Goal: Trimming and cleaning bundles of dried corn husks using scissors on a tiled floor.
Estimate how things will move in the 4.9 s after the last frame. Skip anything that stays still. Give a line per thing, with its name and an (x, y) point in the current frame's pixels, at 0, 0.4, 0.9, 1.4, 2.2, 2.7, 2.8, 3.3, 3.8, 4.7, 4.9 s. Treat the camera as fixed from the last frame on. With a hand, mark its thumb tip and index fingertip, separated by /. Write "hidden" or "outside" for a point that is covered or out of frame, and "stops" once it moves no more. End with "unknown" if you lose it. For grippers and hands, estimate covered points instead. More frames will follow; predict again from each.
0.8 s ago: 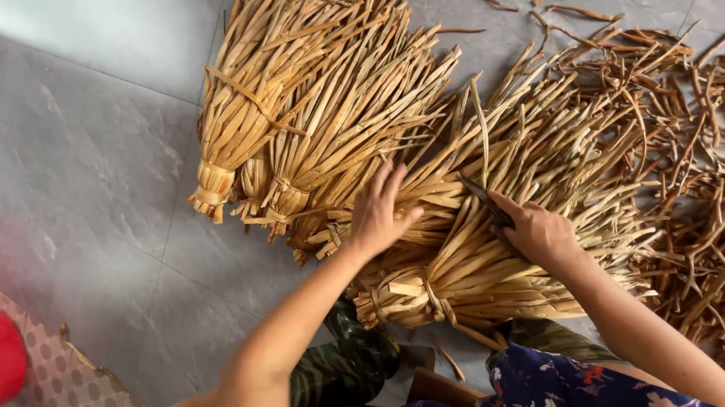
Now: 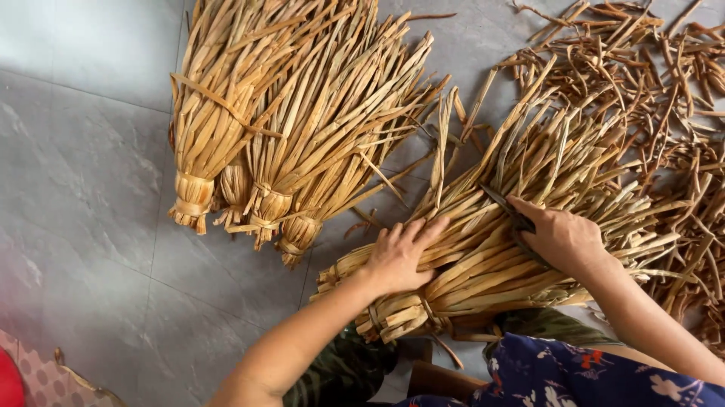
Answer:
black-handled scissors: (512, 215) (522, 218) (572, 186) (590, 185) (588, 162) (492, 189) (498, 197) (489, 196) (495, 182) (493, 160) (497, 162)
tied bundle of golden husks: (312, 127) (312, 127) (312, 127) (312, 127) (312, 127) (312, 127) (312, 127) (310, 127) (301, 108) (340, 110) (339, 110)
left hand: (436, 276)/(438, 212) (481, 206)/(454, 167) (467, 189)/(454, 170) (471, 160)/(471, 158) (481, 179)/(478, 170) (416, 179)/(401, 154) (351, 171)/(320, 134) (303, 179)/(276, 146) (269, 186)/(287, 154) (304, 187)/(318, 161) (306, 188)/(321, 162)
right hand: (520, 235)/(512, 196) (527, 242)/(524, 201) (556, 200)/(572, 170) (572, 196)/(586, 168) (584, 167)/(577, 157) (500, 206)/(499, 170) (504, 216)/(503, 181) (497, 219)/(497, 186) (500, 207)/(501, 171) (497, 179)/(479, 152) (491, 185)/(484, 149)

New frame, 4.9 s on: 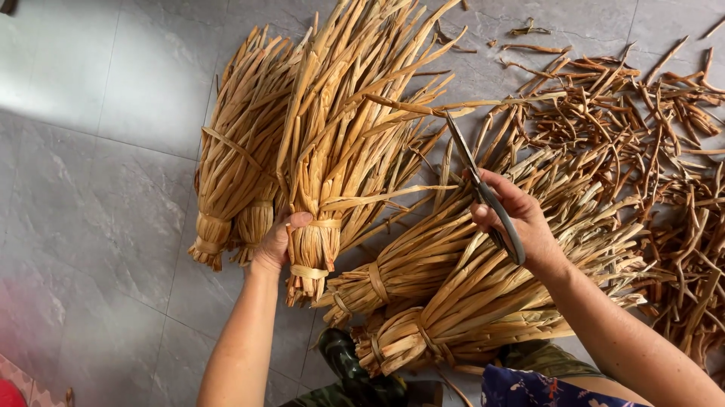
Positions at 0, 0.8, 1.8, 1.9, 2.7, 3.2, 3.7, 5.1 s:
black-handled scissors: (480, 185) (559, 143) (482, 155) (480, 157) (493, 168) (503, 176) (510, 170) (523, 191)
tied bundle of golden husks: (334, 147) (309, 135) (316, 148) (317, 150) (334, 155) (340, 159) (355, 164) (343, 160)
left hand: (306, 218)/(321, 194) (271, 214)/(301, 179) (256, 215)/(309, 206) (258, 215)/(312, 205) (272, 223)/(324, 219) (275, 223)/(329, 227) (286, 227)/(339, 227) (281, 221)/(332, 219)
right hand: (477, 207)/(469, 175) (566, 164)/(537, 143) (475, 174)/(473, 144) (473, 174)/(472, 146) (484, 191)/(486, 151) (493, 202)/(499, 159) (495, 198)/(507, 152) (511, 216)/(516, 173)

